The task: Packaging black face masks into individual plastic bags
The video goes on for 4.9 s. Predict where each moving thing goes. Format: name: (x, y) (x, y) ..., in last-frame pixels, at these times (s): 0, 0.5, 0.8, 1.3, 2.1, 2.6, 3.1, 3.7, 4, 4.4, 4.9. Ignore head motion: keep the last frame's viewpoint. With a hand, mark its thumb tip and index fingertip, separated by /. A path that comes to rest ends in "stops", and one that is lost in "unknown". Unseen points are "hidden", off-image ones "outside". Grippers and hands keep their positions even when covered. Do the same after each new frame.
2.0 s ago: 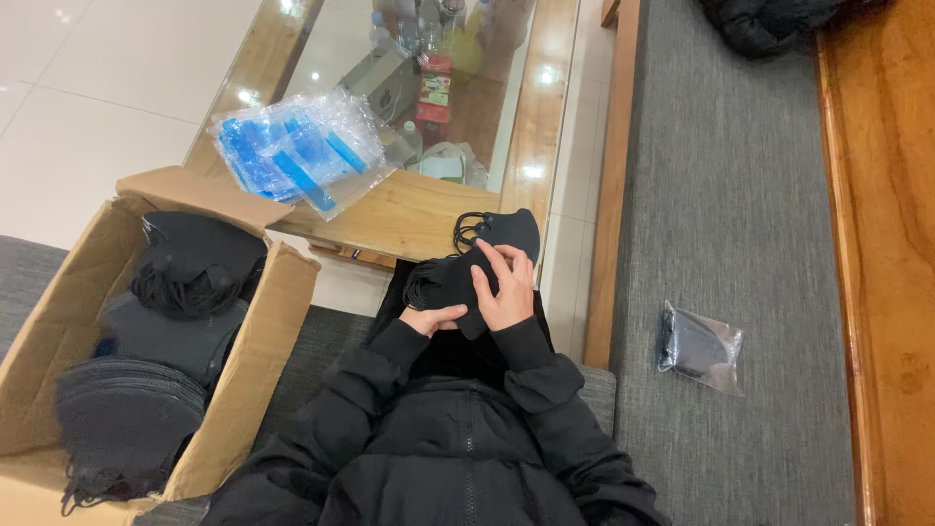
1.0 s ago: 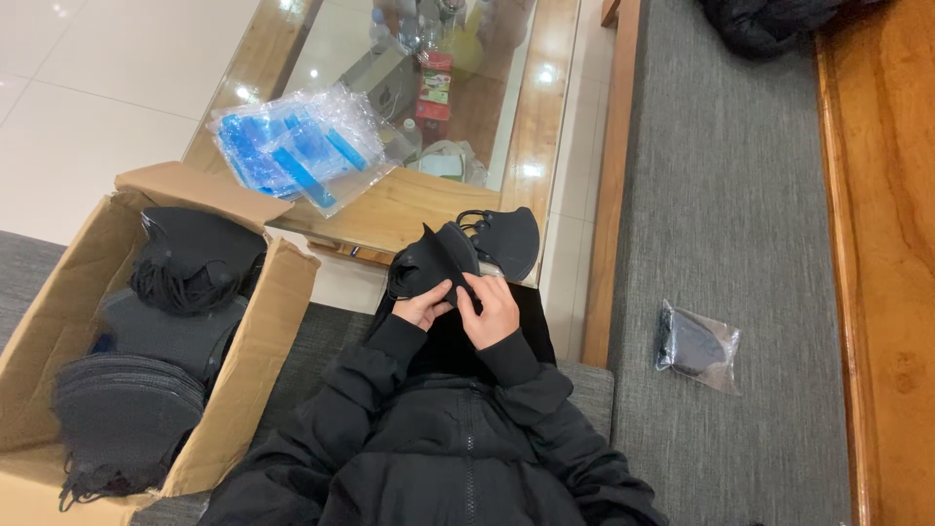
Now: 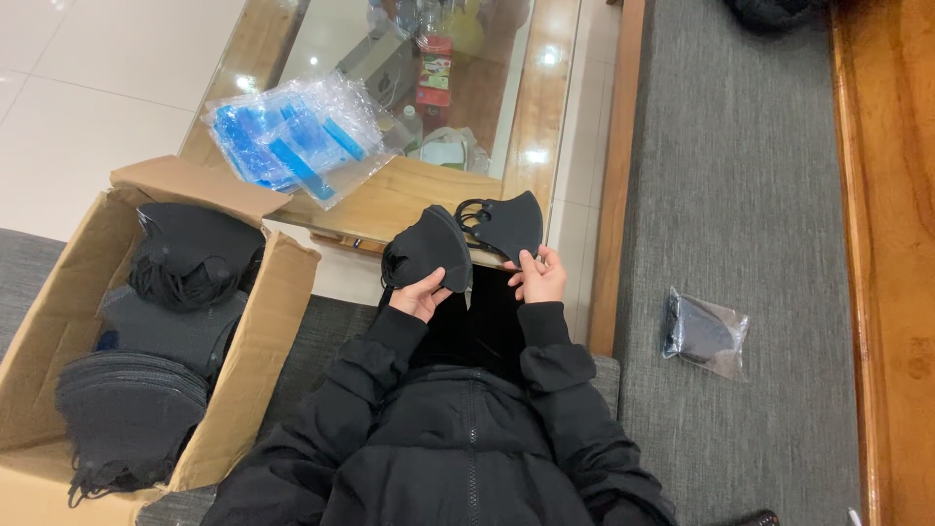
stack of black face masks: (428, 253) (432, 253) (434, 255) (447, 264) (447, 274) (442, 273) (435, 257) (433, 266) (424, 251) (430, 251) (433, 256)
black face mask: hidden hidden hidden hidden hidden hidden (431, 257) (471, 232) (508, 220) stops
left hand: (445, 275)/(446, 260) (448, 277)/(448, 261) (450, 277)/(450, 259) (461, 285)/(453, 265) (473, 296)/(463, 274) (470, 289)/(462, 273) (457, 276)/(447, 262) (457, 278)/(453, 268) (443, 271)/(444, 262) (448, 273)/(449, 264) (452, 278)/(447, 263)
right hand: (523, 251)/(529, 249) (517, 254)/(529, 237) (514, 256)/(526, 237) (471, 272)/(487, 237) (471, 253)/(474, 225) (470, 258)/(470, 248) (463, 278)/(465, 269) (501, 255)/(506, 248) (525, 250)/(529, 246) (524, 251)/(535, 238) (512, 253)/(516, 238)

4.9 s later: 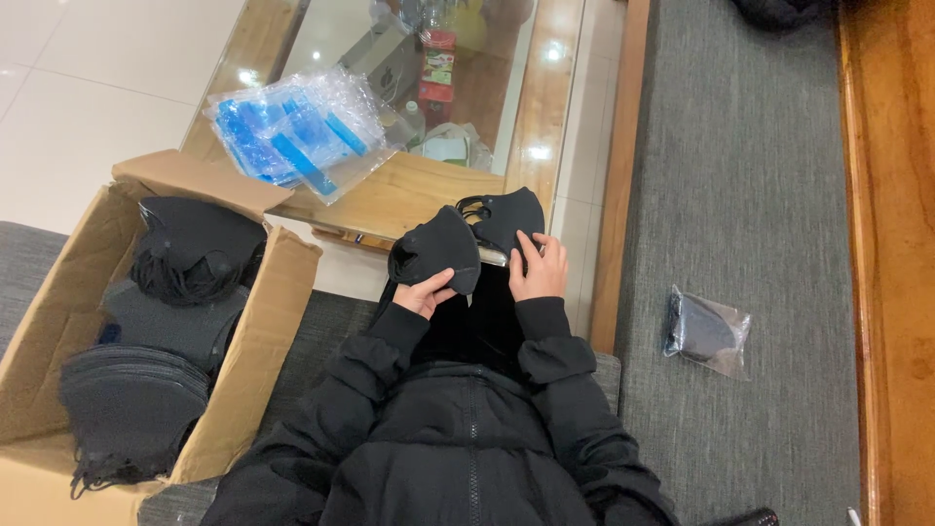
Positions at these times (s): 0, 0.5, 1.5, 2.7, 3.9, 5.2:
stack of black face masks: (435, 251) (445, 258) (448, 273) (427, 246) (448, 260) (440, 255)
left hand: (454, 273)/(449, 258) (461, 278)/(452, 260) (471, 290)/(459, 266) (439, 259)/(441, 250) (465, 275)/(452, 256) (458, 273)/(448, 260)
right hand: (514, 249)/(518, 234) (469, 267)/(490, 230) (473, 255)/(477, 246) (529, 244)/(531, 240) (494, 250)/(506, 231) (465, 273)/(469, 263)

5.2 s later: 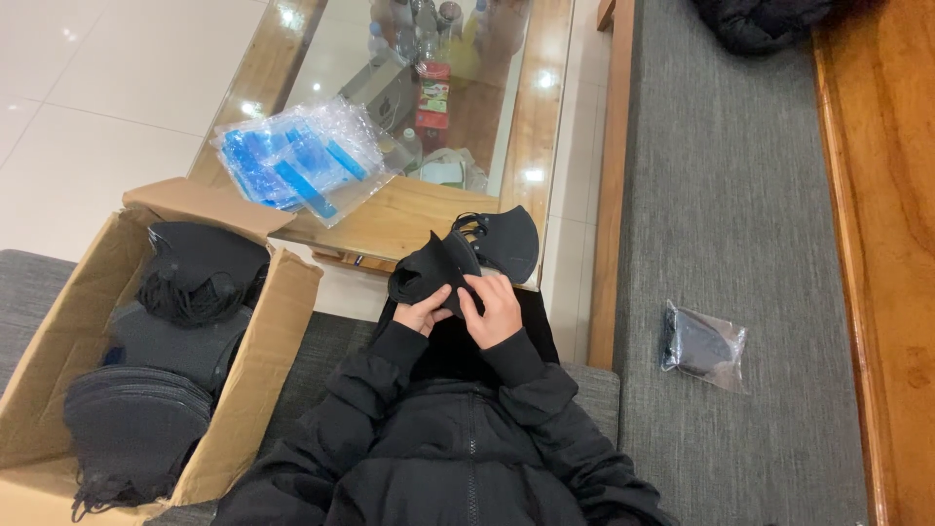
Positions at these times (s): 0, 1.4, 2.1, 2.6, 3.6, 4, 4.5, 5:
stack of black face masks: (435, 272) (430, 266) (444, 276) (455, 283) (440, 275) (439, 278) (429, 268) (431, 268)
black face mask: (431, 270) (509, 238) (521, 239) (521, 239) (521, 239) (521, 239) (521, 239) hidden
black face mask: hidden hidden hidden hidden (438, 275) (445, 273) (495, 236) (502, 233)
left hand: (454, 289)/(444, 277) (445, 278)/(436, 287) (456, 290)/(448, 274) (467, 303)/(454, 278) (457, 288)/(442, 273) (459, 294)/(438, 272) (438, 280)/(434, 268) (440, 281)/(434, 279)
right hand: (459, 288)/(463, 278) (527, 257)/(540, 248) (498, 261)/(504, 249) (478, 282)/(494, 247) (462, 291)/(466, 282) (477, 275)/(477, 267) (513, 257)/(515, 252) (517, 256)/(523, 247)

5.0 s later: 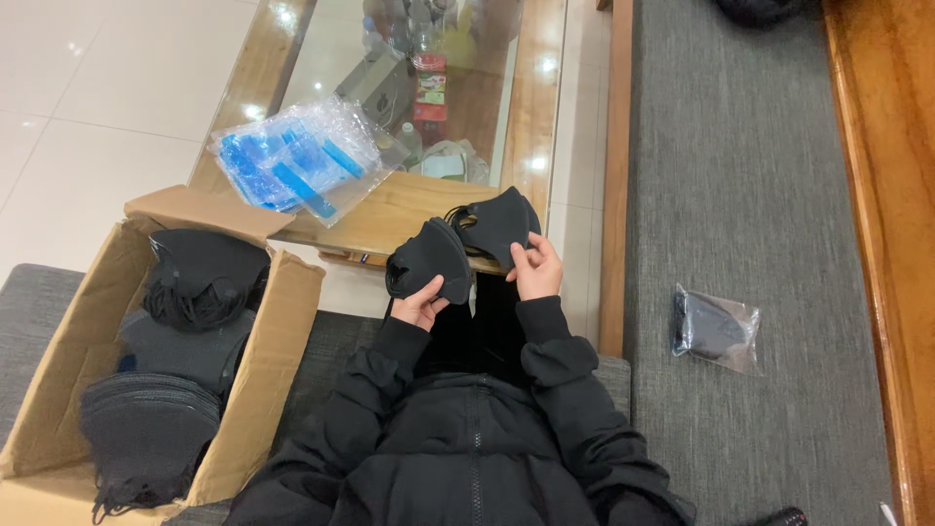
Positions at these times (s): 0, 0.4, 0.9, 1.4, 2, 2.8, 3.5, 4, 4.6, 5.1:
stack of black face masks: (430, 263) (432, 261) (436, 265) (443, 271) (450, 281) (438, 271) (433, 273) (430, 265) (432, 264) (446, 274)
black face mask: hidden hidden hidden hidden hidden (432, 270) (464, 235) (501, 212) (504, 227) (505, 231)
left hand: (440, 276)/(433, 275) (443, 278)/(437, 280) (449, 283)/(442, 267) (454, 281)/(444, 266) (470, 299)/(456, 279) (460, 285)/(448, 272) (447, 278)/(440, 268) (438, 277)/(436, 267) (439, 279)/(435, 263) (458, 284)/(435, 257)
right hand: (518, 247)/(524, 237) (524, 244)/(534, 233) (508, 250)/(519, 236) (509, 253)/(521, 237) (472, 273)/(489, 233) (462, 286)/(464, 273) (500, 253)/(503, 245) (525, 237)/(528, 234) (523, 250)/(542, 239) (476, 279)/(491, 240)

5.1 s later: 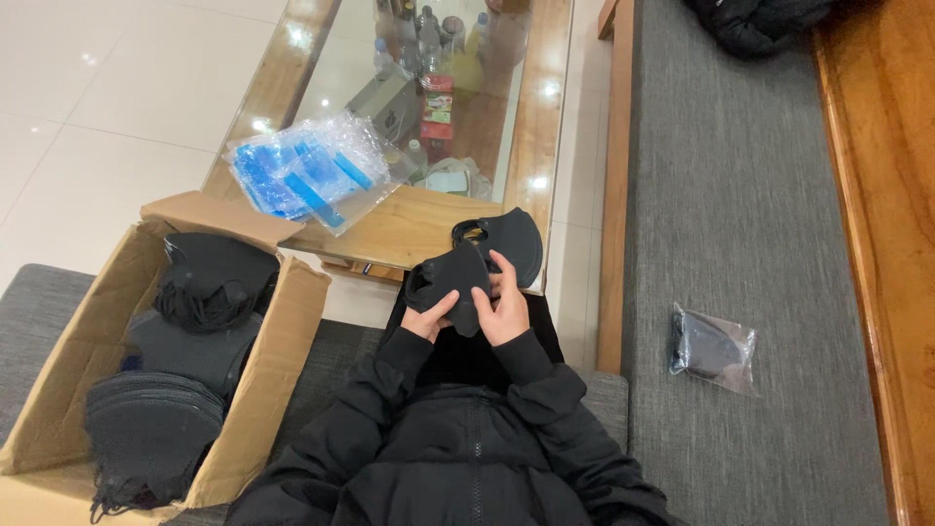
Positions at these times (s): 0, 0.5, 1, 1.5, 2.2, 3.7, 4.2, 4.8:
stack of black face masks: (449, 285) (458, 298) (453, 298) (440, 280) (433, 273) (438, 275) (449, 283) (461, 298)
black face mask: hidden hidden hidden (434, 280) (490, 231) (497, 238) (509, 242) (509, 242)
left hand: (460, 295)/(438, 269) (475, 319)/(461, 291) (475, 315)/(458, 290) (461, 304)/(446, 282) (447, 295)/(443, 292) (453, 294)/(446, 281) (465, 302)/(450, 279) (475, 315)/(466, 298)
right hand: (478, 290)/(494, 252) (476, 285)/(490, 249) (476, 286)/(478, 277) (466, 295)/(470, 286) (511, 257)/(511, 251) (521, 257)/(533, 244) (474, 284)/(488, 251) (481, 280)/(488, 250)

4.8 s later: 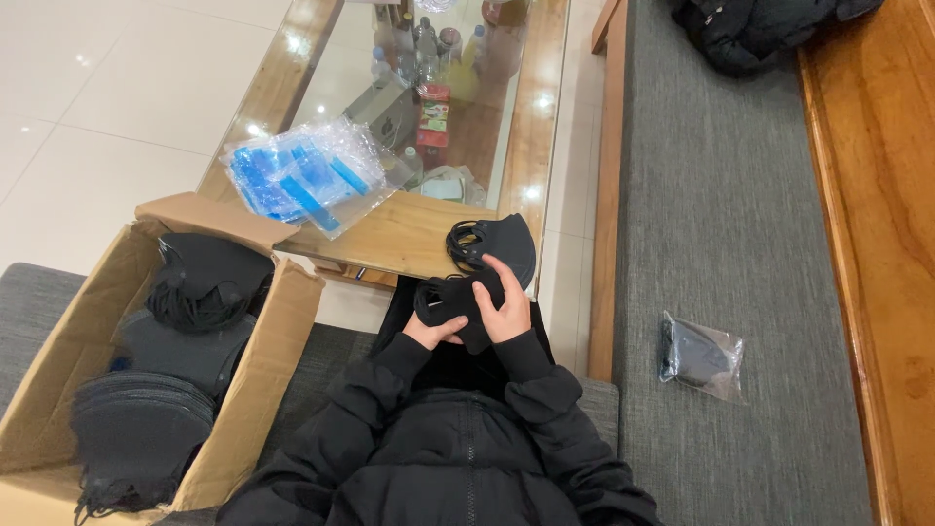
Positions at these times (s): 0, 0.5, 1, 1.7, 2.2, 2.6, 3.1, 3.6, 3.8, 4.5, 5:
stack of black face masks: (456, 301) (452, 302) (438, 282) (431, 282) (426, 274) (439, 285) (449, 295) (453, 295) (457, 304) (461, 310) (454, 306)
black face mask: hidden hidden (433, 280) (466, 249) (500, 243) stops
left hand: (470, 318)/(461, 302) (467, 318)/(462, 303) (451, 296)/(436, 280) (447, 298)/(444, 294) (440, 290)/(438, 287) (454, 300)/(445, 287) (464, 309)/(454, 290) (466, 315)/(455, 295) (472, 323)/(463, 303) (475, 327)/(471, 309) (470, 321)/(462, 301)
right hand: (477, 283)/(484, 254) (475, 284)/(475, 282) (460, 297)/(466, 288) (498, 262)/(503, 251) (519, 260)/(530, 251) (517, 262)/(536, 249) (475, 302)/(489, 269) (477, 306)/(492, 275) (480, 296)/(503, 262) (482, 293)/(489, 279) (476, 298)/(478, 289)

